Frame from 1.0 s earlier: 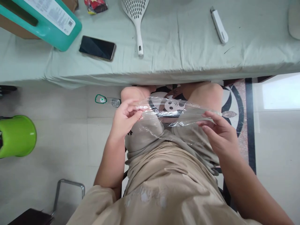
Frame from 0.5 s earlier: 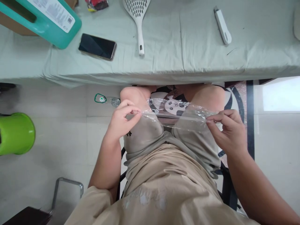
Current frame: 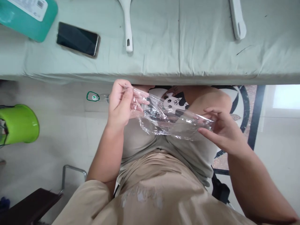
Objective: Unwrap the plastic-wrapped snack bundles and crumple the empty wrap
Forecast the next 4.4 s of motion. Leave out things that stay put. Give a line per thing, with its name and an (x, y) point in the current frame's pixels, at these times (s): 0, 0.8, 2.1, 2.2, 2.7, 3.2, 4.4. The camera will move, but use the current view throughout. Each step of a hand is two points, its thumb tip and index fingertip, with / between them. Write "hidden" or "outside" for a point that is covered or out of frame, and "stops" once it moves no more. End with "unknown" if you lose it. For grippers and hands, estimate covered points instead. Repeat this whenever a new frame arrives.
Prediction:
clear plastic wrap sheet: (169, 117) (175, 115) (169, 124) (171, 124) (167, 130) (167, 135) (160, 116)
left hand: (132, 85)/(130, 89) (135, 94)/(137, 91) (146, 120)/(140, 114) (145, 120)/(141, 112) (138, 122)/(134, 105) (128, 117)/(130, 120) (154, 80)/(168, 62)
right hand: (197, 128)/(203, 114) (200, 130)/(200, 130) (197, 137)/(199, 132) (196, 137)/(201, 124) (199, 137)/(199, 135) (201, 148)/(198, 153) (154, 154)/(148, 152)

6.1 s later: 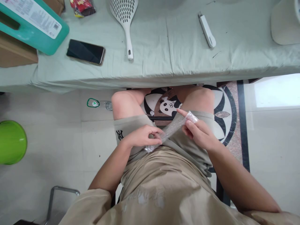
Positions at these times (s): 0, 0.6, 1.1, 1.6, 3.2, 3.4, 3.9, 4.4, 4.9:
clear plastic wrap sheet: (172, 129) (169, 148) (180, 132) (169, 135) (168, 132) (167, 134) (165, 130) (164, 121) (163, 120)
left hand: (163, 143)/(165, 138) (167, 147)/(173, 148) (164, 138)/(181, 121) (166, 134)/(173, 117) (170, 137)/(177, 133) (172, 141)/(177, 129) (171, 136)/(173, 127) (171, 125)/(171, 117) (169, 125)/(168, 117)
right hand: (184, 119)/(175, 111) (173, 128)/(165, 119) (164, 140)/(163, 139) (167, 143)/(170, 150) (168, 139)/(171, 145) (170, 140)/(173, 145) (166, 137)/(170, 141) (168, 127)/(167, 128) (167, 125)/(164, 118)

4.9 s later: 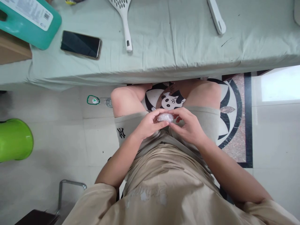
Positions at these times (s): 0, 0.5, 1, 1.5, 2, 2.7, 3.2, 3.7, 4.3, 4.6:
clear plastic wrap sheet: (165, 117) (167, 119) (174, 121) (185, 58) outside outside outside outside stops
plastic-wrapped red and brown snack bundle: (76, 1) (76, 1) (76, 1) (76, 1) (76, 1) (76, 1) (76, 1) (76, 1) outside (80, 0)
left hand: (171, 123)/(170, 113) (173, 122)/(169, 121) (181, 117)/(172, 125) (200, 66)/(184, 64) (183, 0)/(172, 6) outside outside outside (74, 3)/outside (71, 2)/outside
right hand: (169, 122)/(166, 115) (168, 122)/(168, 120) (178, 120)/(176, 116) (193, 35)/(191, 62) outside/(174, 7) outside outside unknown

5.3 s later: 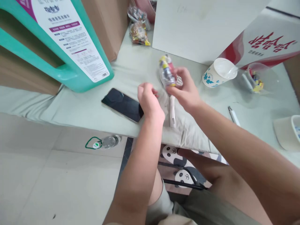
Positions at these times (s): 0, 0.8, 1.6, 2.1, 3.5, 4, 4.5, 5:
plastic-wrapped red and brown snack bundle: (170, 82) (223, 109) (212, 107) (215, 108) (202, 94) (192, 90) (216, 112) (216, 120)
white utility knife: (233, 116) (233, 116) (244, 121) (233, 120) (224, 125) (235, 122) (246, 119) (258, 123)
left hand: (151, 81)/(151, 87) (243, 108)/(231, 103) (233, 109)/(220, 100) (231, 110)/(223, 103) (226, 93)/(210, 85) (201, 85)/(197, 86) (235, 120)/(219, 102) (232, 125)/(222, 114)

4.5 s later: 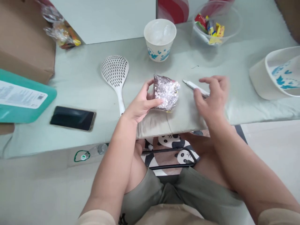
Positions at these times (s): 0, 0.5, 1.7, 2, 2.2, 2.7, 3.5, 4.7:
plastic-wrapped red and brown snack bundle: (165, 93) (171, 101) (165, 87) (153, 85) (154, 83) (172, 94) (170, 96) (154, 83)
left hand: (167, 100)/(160, 82) (172, 105)/(169, 93) (160, 86)/(160, 84) (144, 80)/(146, 80) (150, 82)/(150, 81) (173, 91)/(166, 84) (176, 93)/(165, 85) (148, 78)/(142, 77)
right hand: (194, 93)/(197, 84) (183, 97)/(183, 100) (179, 103)/(176, 104) (170, 114)/(169, 115) (176, 107)/(179, 100) (178, 97)/(184, 86) (180, 98)/(181, 102) (200, 88)/(199, 92)

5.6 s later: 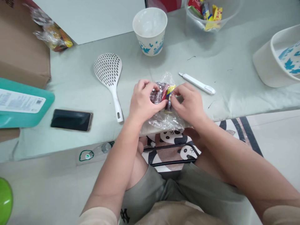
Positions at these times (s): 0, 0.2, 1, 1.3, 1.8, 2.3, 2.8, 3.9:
plastic-wrapped red and brown snack bundle: (163, 95) (160, 94) (158, 94) (155, 94) (154, 92) (155, 93) stops
left hand: (163, 101)/(158, 92) (156, 95)/(155, 93) (147, 90)/(148, 93) (135, 85)/(135, 87) (131, 87)/(129, 82) (146, 92)/(147, 101) (133, 96)/(137, 110) (130, 114)/(134, 95)
right hand: (173, 97)/(173, 98) (180, 91)/(182, 92) (180, 93)/(182, 92) (184, 90)/(184, 82) (188, 89)/(187, 80) (174, 99)/(175, 106) (182, 96)/(184, 104) (184, 97)/(189, 105)

